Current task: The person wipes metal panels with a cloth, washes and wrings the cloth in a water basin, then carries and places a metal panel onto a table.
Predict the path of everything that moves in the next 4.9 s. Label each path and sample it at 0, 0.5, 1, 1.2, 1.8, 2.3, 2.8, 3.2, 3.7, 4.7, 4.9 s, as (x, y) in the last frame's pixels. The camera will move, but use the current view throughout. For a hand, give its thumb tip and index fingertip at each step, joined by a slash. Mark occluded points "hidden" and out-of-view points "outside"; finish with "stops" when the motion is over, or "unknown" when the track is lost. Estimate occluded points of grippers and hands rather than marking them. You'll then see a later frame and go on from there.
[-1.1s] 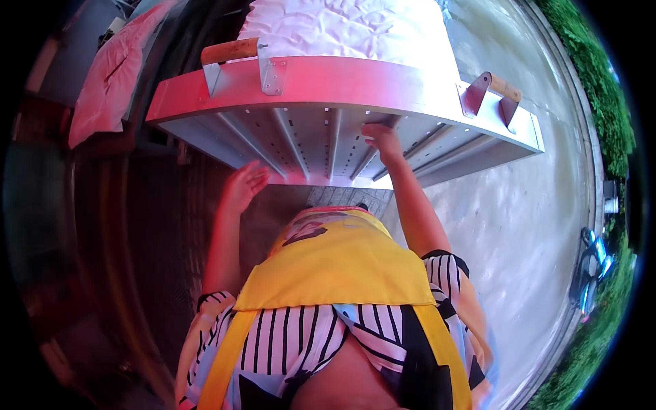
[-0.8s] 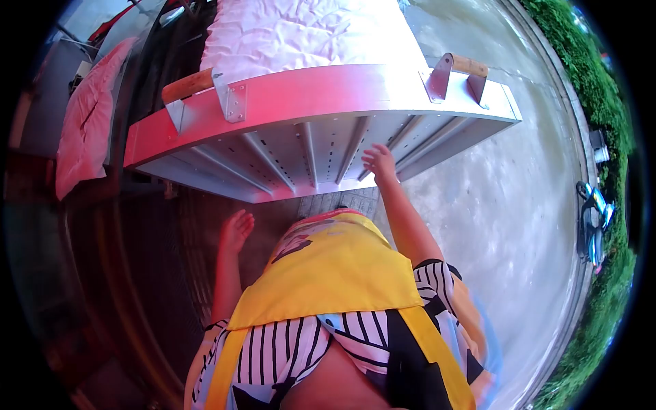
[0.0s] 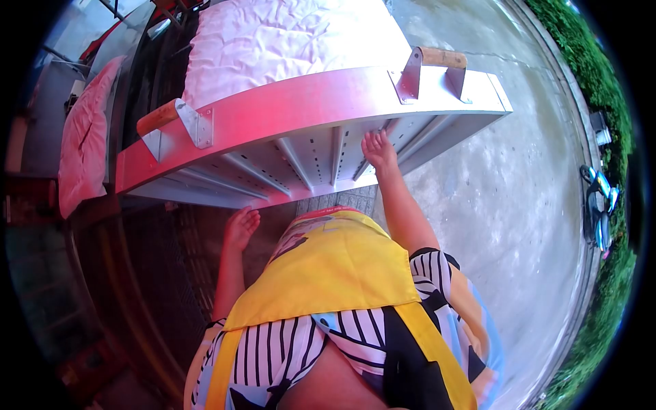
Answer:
left hand: (243, 211)/(249, 206) (247, 212)/(253, 208) (251, 215)/(256, 210) (251, 217)/(256, 212) (252, 244)/(255, 239) (252, 319)/(256, 318) (234, 341)/(232, 343) (274, 363)/(278, 360) (275, 393)/(278, 392) outside outside
right hand: (383, 130)/(377, 131) (379, 130)/(375, 134) (377, 137)/(372, 134) (379, 136)/(372, 136) (286, 221)/(280, 219) (291, 214)/(295, 216) (220, 238)/(225, 236) (163, 290)/(167, 286) (186, 364)/(190, 359) outside outside

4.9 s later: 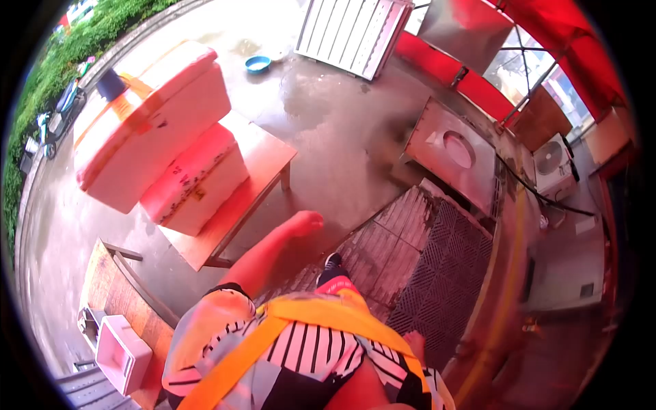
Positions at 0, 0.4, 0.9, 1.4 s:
left hand: (321, 225)/(320, 222) (261, 214)/(258, 219) (323, 74)/(320, 76) (313, 58)/(314, 60)
right hand: (413, 334)/(408, 334) (409, 161)/(407, 163) (397, 114)/(396, 116) (355, 54)/(355, 56)

